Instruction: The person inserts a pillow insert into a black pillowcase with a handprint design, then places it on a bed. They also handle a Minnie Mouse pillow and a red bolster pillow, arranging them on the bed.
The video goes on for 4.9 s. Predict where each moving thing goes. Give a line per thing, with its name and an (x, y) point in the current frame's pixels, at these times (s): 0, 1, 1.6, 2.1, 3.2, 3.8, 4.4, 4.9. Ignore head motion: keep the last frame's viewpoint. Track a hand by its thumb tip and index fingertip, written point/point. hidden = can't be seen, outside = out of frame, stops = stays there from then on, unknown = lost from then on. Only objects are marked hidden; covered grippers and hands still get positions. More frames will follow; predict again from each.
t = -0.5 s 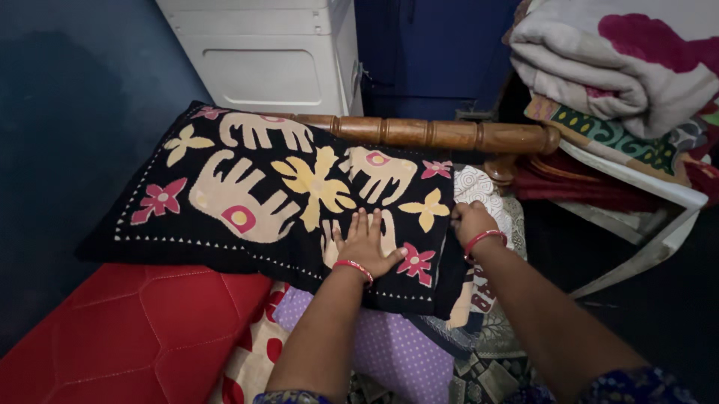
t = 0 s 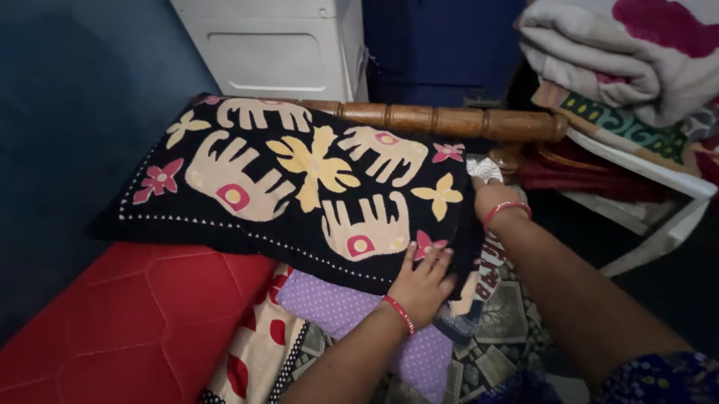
black pillow with elephant and flower pattern: (301, 185) (300, 205) (301, 206) (305, 199) (304, 200) (303, 194) stops
left hand: (441, 295)/(451, 272) (428, 335)/(426, 329) (432, 355)/(438, 349) (445, 335)/(444, 323) (444, 317)/(443, 297) (409, 301)/(409, 279) (416, 303)/(418, 280) (416, 322)/(409, 290)
right hand: (487, 193)/(477, 182) (477, 220)/(483, 221) (487, 188)/(491, 186) (494, 139)/(508, 139) (502, 177)/(507, 176) (440, 261)/(441, 254) (440, 287)/(439, 266) (422, 321)/(439, 299)

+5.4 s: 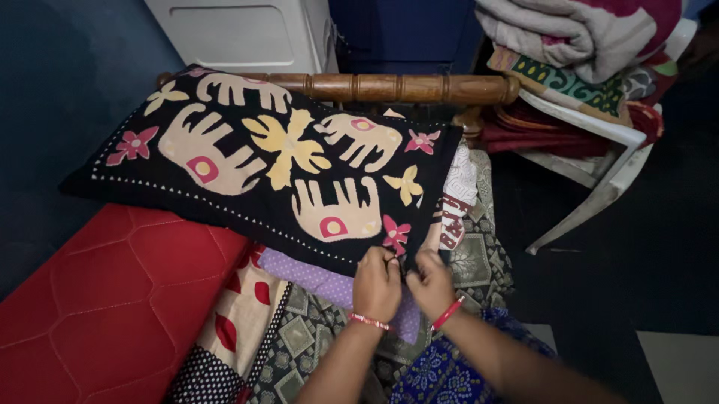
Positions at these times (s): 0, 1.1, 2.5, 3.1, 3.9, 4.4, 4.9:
black pillow with elephant and flower pattern: (279, 157) (276, 167) (278, 176) (278, 171) stops
left hand: (393, 260)/(388, 258) (372, 202)/(362, 183) (370, 201)/(355, 172) stops
right hand: (410, 268)/(414, 256) (423, 204)/(431, 191) (424, 215)/(433, 223) (395, 254)/(412, 244) (402, 251)/(406, 248) (404, 251)/(408, 250) (389, 264)/(402, 260)

